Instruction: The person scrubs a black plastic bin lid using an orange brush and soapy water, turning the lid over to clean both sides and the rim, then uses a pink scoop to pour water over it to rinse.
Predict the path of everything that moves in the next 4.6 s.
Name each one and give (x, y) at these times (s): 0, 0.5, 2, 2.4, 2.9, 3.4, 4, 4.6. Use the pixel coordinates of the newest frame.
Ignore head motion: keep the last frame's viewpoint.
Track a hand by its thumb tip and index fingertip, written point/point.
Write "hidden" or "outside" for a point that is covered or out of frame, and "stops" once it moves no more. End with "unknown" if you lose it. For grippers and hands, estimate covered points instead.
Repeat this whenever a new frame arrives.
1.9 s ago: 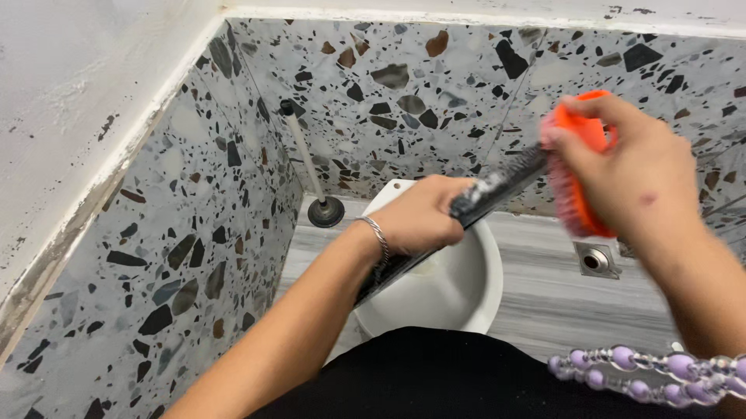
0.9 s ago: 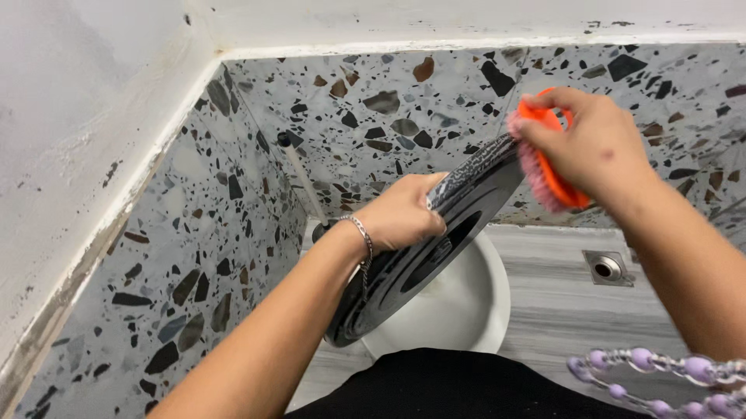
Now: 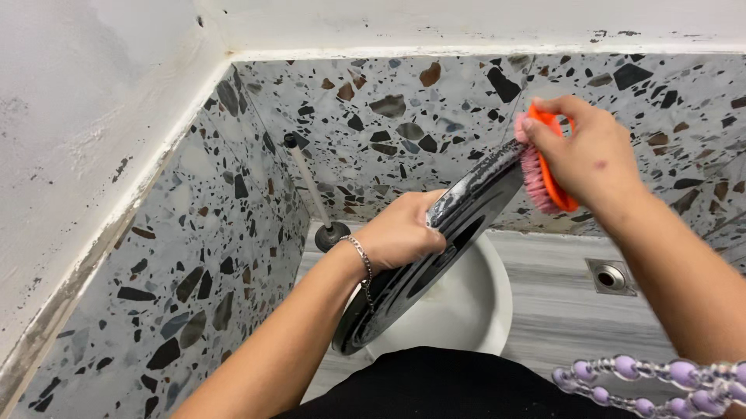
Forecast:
black plastic bin lid: (431, 250) (450, 253) (411, 257) (417, 258) (425, 253) (424, 251) (430, 252) (422, 247)
orange scrub brush with pink bristles: (543, 161) (565, 166) (444, 207) (480, 154) (510, 149) (520, 151) (540, 162) (486, 159)
left hand: (439, 244)/(463, 217) (453, 260)/(484, 220) (424, 200)/(425, 212) (427, 230)/(437, 208) (433, 215)/(441, 200) (408, 247)/(423, 218) (428, 232)/(442, 205) (446, 184)/(438, 146)
right hand: (514, 123)/(531, 102) (531, 134)/(550, 113) (445, 180)/(462, 147) (459, 147)/(466, 116) (471, 132)/(478, 105) (484, 122)/(495, 106) (510, 128)/(533, 110) (479, 132)/(494, 108)

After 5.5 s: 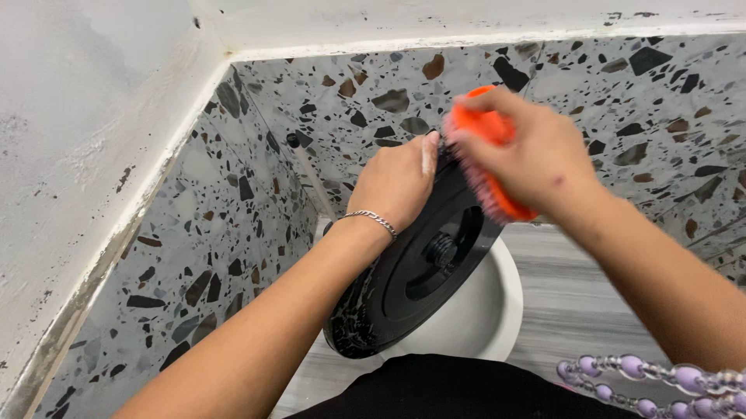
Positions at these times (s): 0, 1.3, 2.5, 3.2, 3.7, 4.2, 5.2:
black plastic bin lid: (424, 249) (429, 245) (440, 240) (430, 249) (430, 251) (410, 262) (419, 258)
orange scrub brush with pink bristles: (485, 155) (497, 170) (549, 158) (544, 165) (521, 166) (476, 176) (493, 163)
left hand: (435, 138)/(427, 162) (428, 202)/(391, 205) (486, 160)/(462, 145) (442, 192)/(414, 180) (450, 198)/(420, 185) (450, 182)/(418, 180) (439, 202)/(418, 188)
right hand: (478, 136)/(491, 109) (498, 152)/(515, 127) (543, 129)/(559, 109) (520, 137)/(537, 120) (504, 146)/(529, 121) (500, 144)/(517, 135) (484, 147)/(499, 112)

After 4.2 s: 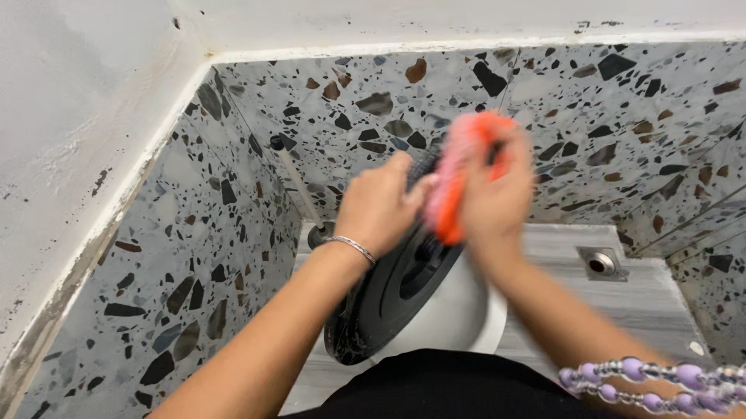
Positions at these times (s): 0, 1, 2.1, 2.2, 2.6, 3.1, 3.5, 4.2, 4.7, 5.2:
black plastic bin lid: (402, 262) (411, 258) (456, 240) (468, 236) (425, 241) (418, 242) (416, 241) (421, 235) (430, 230) (408, 244)
orange scrub brush with pink bristles: (464, 175) (481, 162) (576, 168) (603, 173) (524, 161) (533, 161) (500, 159) (547, 154) (569, 163) (505, 158)
left hand: (440, 181)/(408, 179) (429, 202)/(408, 188) (509, 185)/(508, 162) (497, 200)/(499, 167) (440, 208)/(441, 174) (427, 209)/(424, 180) (420, 201)/(417, 174) (439, 186)/(430, 146) (455, 183)/(454, 153) (409, 199)/(406, 171)
right hand: (487, 142)/(503, 134) (472, 146)/(486, 111) (560, 131)/(569, 115) (582, 129)/(584, 117) (498, 139)/(507, 114) (506, 127)/(515, 109) (484, 141)/(500, 115) (531, 117)/(535, 110) (558, 127)/(560, 113) (489, 128)/(497, 108)

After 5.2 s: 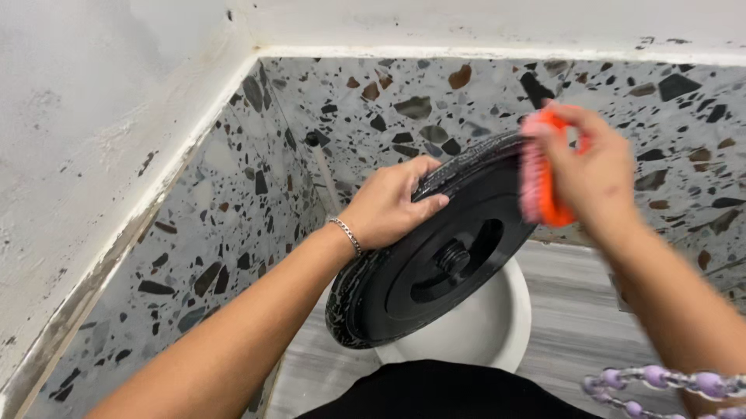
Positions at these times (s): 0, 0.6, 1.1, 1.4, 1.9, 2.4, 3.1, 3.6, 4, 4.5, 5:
black plastic bin lid: (438, 247) (445, 247) (433, 245) (437, 246) (435, 248) (439, 248) (448, 248) (456, 252) (457, 249) (446, 249) (439, 242)
orange scrub brush with pink bristles: (547, 168) (544, 173) (491, 189) (522, 177) (513, 182) (509, 186) (560, 171) (578, 163) (566, 159) (563, 164) (558, 154)
left hand: (444, 201)/(442, 173) (444, 203)/(441, 181) (427, 196)/(427, 174) (426, 200)/(426, 175) (430, 205)/(430, 180) (436, 209)/(436, 184) (447, 207)/(444, 169) (481, 193)/(485, 169) (448, 233)/(453, 194) (428, 238)/(430, 200) (424, 232)/(427, 194)
right hand: (533, 135)/(543, 115) (552, 135)/(563, 131) (496, 159)/(516, 145) (511, 137)/(523, 134) (508, 145)/(520, 144) (501, 154)/(513, 147) (557, 138)/(559, 130) (548, 123)/(562, 107) (534, 135)/(549, 111) (518, 129)/(539, 113) (513, 120)/(529, 109)

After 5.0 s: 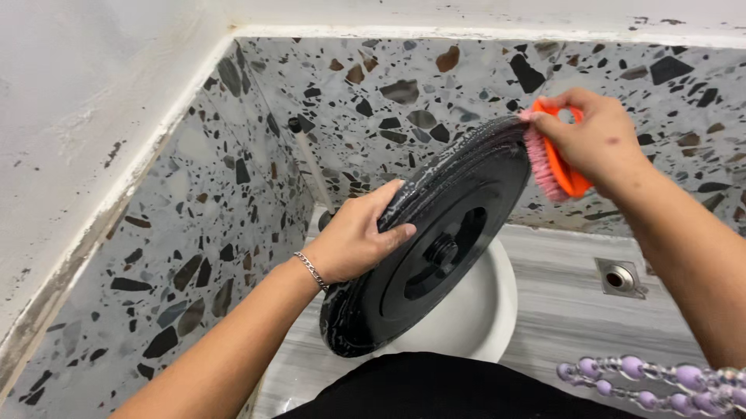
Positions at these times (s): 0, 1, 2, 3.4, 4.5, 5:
orange scrub brush with pink bristles: (554, 150) (515, 152) (463, 170) (573, 155) (516, 155) (506, 163)
left hand: (414, 230)/(418, 190) (410, 227)/(415, 190) (410, 224)/(413, 187) (486, 171)/(494, 151) (441, 193)/(424, 167) (438, 190)/(419, 170)
right hand: (508, 114)/(526, 101) (485, 131)/(505, 115) (460, 159)/(477, 137) (558, 122)/(571, 102) (516, 109)/(537, 100) (506, 124)/(527, 115)

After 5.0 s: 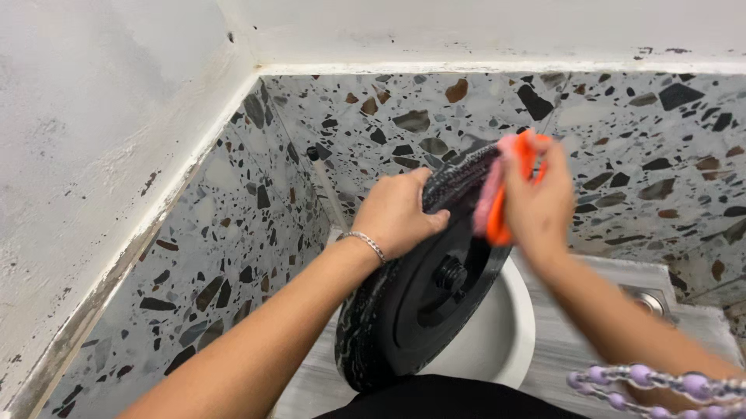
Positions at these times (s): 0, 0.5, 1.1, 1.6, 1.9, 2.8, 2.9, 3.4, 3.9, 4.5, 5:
black plastic bin lid: (429, 268) (437, 261) (439, 265) (440, 266) (432, 273) (464, 259) (456, 259) (445, 264) (434, 269) (437, 255) (444, 253)
orange scrub brush with pink bristles: (507, 187) (497, 204) (525, 193) (525, 200) (461, 186) (592, 174) (580, 177) (552, 175) (542, 170) (526, 164) (540, 259)
left hand: (443, 215)/(425, 197) (450, 200)/(422, 197) (452, 202)/(429, 196) (452, 201)/(438, 192) (447, 204)/(434, 195) (440, 266)/(429, 245) (432, 266)/(421, 247) (461, 207)/(447, 184) (451, 220)/(439, 206) (426, 200)/(413, 184) (428, 193)/(413, 190)
right hand: (504, 152)/(524, 142) (491, 179)/(505, 165) (514, 153)/(525, 155) (527, 159)/(530, 165) (467, 177)/(481, 146) (578, 136)/(583, 128) (571, 139)/(577, 124) (516, 144)/(532, 120) (506, 140)/(518, 123) (523, 136)/(534, 127) (562, 240)/(556, 240)

